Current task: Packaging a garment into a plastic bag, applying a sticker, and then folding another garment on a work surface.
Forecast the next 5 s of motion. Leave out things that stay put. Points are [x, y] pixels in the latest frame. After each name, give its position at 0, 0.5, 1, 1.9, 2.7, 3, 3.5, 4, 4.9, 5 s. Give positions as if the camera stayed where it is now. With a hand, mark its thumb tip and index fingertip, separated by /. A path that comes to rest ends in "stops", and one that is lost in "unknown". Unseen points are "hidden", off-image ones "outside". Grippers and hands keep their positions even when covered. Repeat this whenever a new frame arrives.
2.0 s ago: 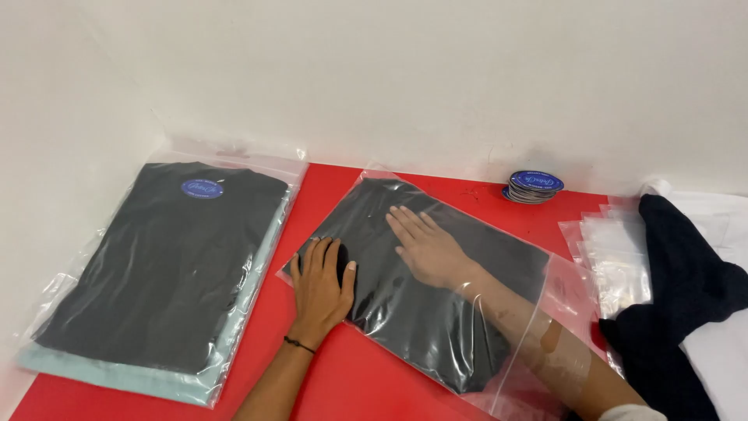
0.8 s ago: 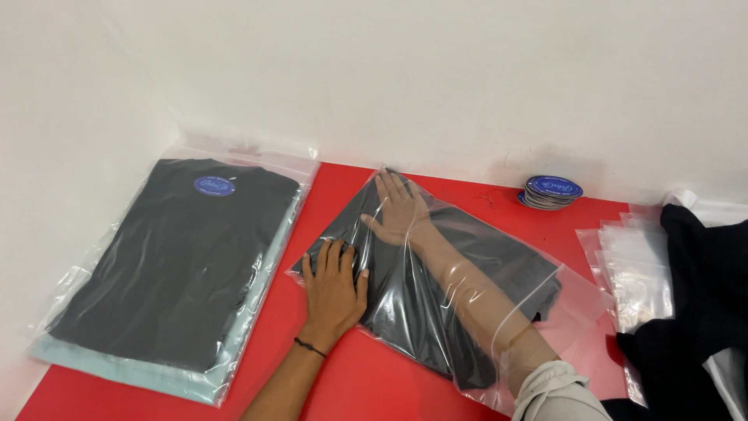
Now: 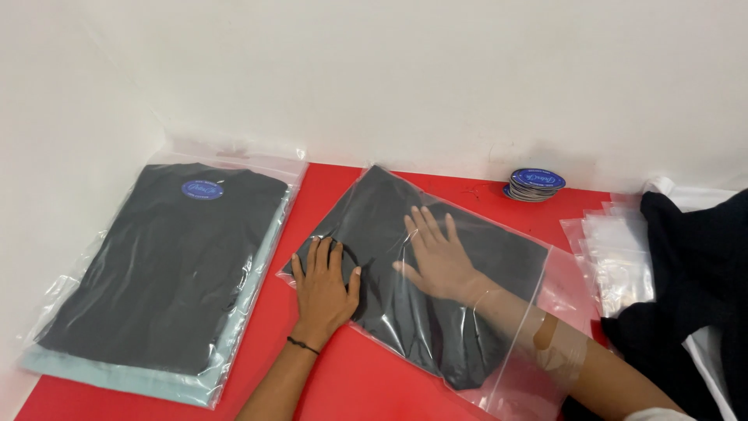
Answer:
clear plastic bag with folded black garment: [432, 287] [435, 290] [421, 291] [409, 284] [404, 279] stops
right hand: [395, 263]/[407, 220] [463, 296]/[486, 248] [526, 309]/[526, 272] [512, 275]/[511, 251] [375, 251]/[371, 212] [362, 255]/[370, 210] [359, 259]/[364, 210] [393, 268]/[397, 219] [505, 278]/[503, 243] [507, 284]/[505, 258]

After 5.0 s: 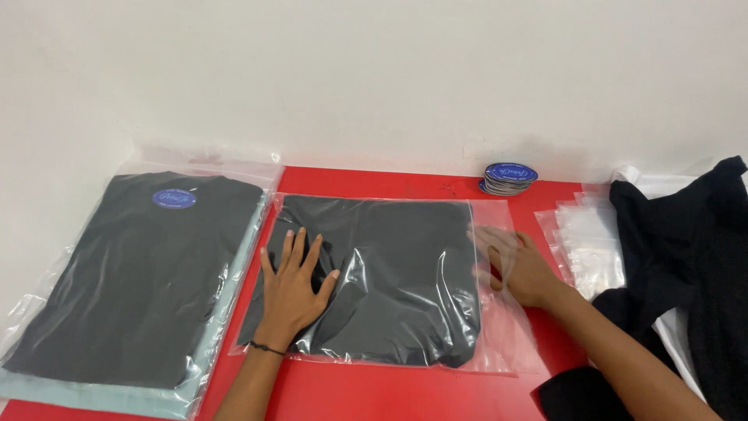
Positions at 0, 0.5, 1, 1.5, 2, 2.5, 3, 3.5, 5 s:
clear plastic bag with folded black garment: [380, 281] [379, 282] [399, 282] stops
blue oval label: [511, 172] [511, 172] [511, 172] [511, 172] [511, 172] [511, 172] [511, 172] [511, 172] [532, 173]
left hand: [338, 270]/[321, 236] [338, 272]/[319, 235] [314, 260]/[293, 237] [322, 264]/[301, 238] stops
right hand: [486, 277]/[483, 252] [450, 289]/[450, 248] [452, 296]/[468, 240] [447, 295]/[462, 239] [502, 261]/[505, 231] [483, 286]/[486, 249] [481, 264]/[486, 236] [465, 262]/[471, 228] [539, 176]/[548, 172]

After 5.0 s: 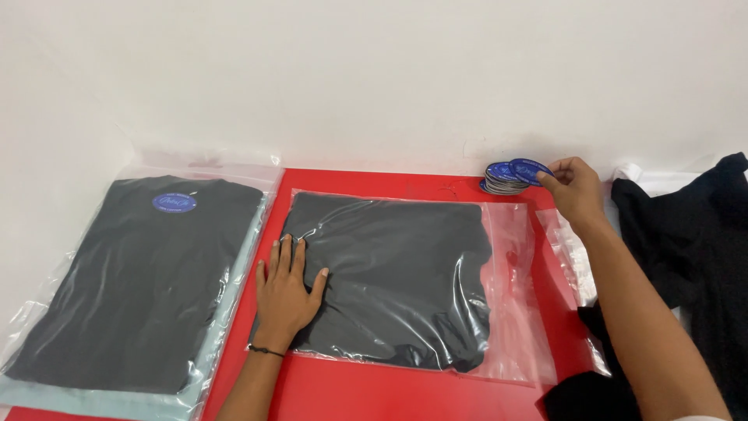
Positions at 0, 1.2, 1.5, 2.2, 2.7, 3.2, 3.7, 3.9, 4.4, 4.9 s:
clear plastic bag with folded black garment: [395, 282] [395, 279] [395, 279] [395, 280] [397, 280] [398, 278] [397, 278] [397, 279] [398, 279] [394, 301]
blue oval label: [532, 172] [545, 256] [552, 254] [528, 248] [488, 264] [461, 281] [464, 269] [457, 275] [448, 277] [442, 257]
left hand: [326, 270]/[302, 242] [327, 269]/[303, 242] [327, 268]/[303, 242] [326, 269]/[303, 241] [327, 268]/[303, 241] [327, 268]/[304, 240] [327, 269]/[304, 241] [328, 268]/[305, 241] [326, 266]/[305, 237] [336, 267]/[296, 275]
right hand: [539, 175]/[548, 170] [553, 264]/[553, 231] [558, 264]/[564, 220] [537, 253]/[542, 232] [502, 268]/[494, 270] [471, 273]/[473, 274] [462, 270]/[469, 266] [463, 271]/[466, 276] [470, 266]/[462, 257] [473, 320]/[468, 287]

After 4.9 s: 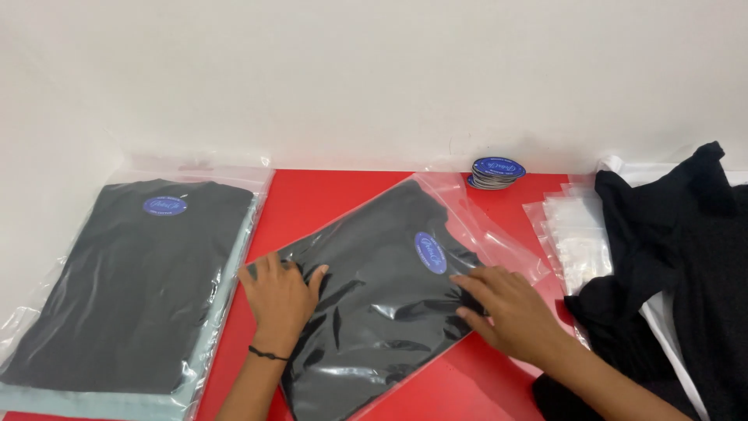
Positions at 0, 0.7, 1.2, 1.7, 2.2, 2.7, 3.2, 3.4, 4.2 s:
clear plastic bag with folded black garment: [383, 297] [420, 318] [419, 316] stops
left hand: [325, 266]/[286, 275] [351, 242]/[337, 241] [349, 210]/[345, 212] [347, 215]/[345, 215] [345, 211]/[347, 213] [349, 209]/[350, 209] [346, 208]/[348, 207] [347, 207]/[348, 206] [353, 216]/[346, 211]
right hand: [460, 313]/[455, 280] [452, 284]/[456, 243] [450, 284]/[451, 244] [449, 285]/[450, 244] [448, 284]/[450, 244] [400, 207]/[400, 183] [377, 221]/[377, 205] [375, 221]/[373, 204] [365, 220]/[365, 207]

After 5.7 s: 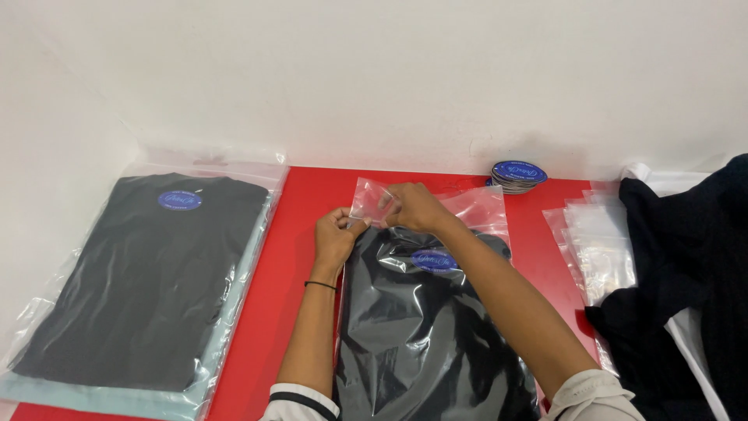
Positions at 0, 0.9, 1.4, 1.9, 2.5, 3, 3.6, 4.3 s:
right hand: [383, 229]/[380, 211] [382, 223]/[382, 209] [378, 228]/[381, 207] [381, 227]/[380, 207] [379, 229]/[380, 208] [382, 225]/[382, 181] [380, 226]/[376, 192] [386, 226]/[383, 193]

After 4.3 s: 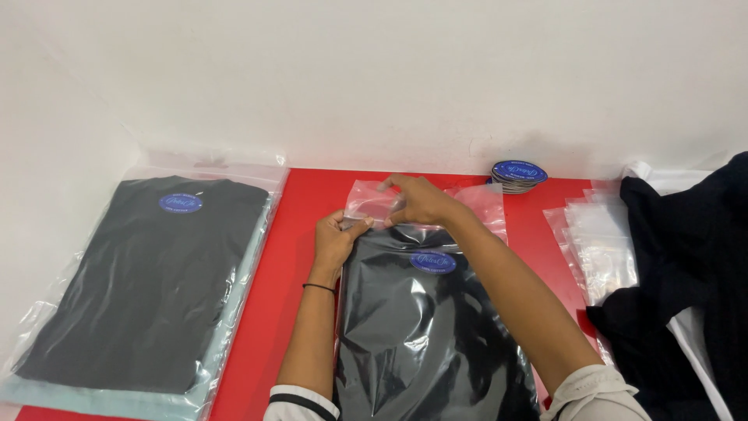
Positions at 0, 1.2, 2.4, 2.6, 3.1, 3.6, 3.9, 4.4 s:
right hand: [386, 228]/[383, 194] [407, 223]/[413, 211] [396, 229]/[392, 218] [393, 227]/[393, 219] [387, 226]/[390, 215] [404, 226]/[405, 220] stops

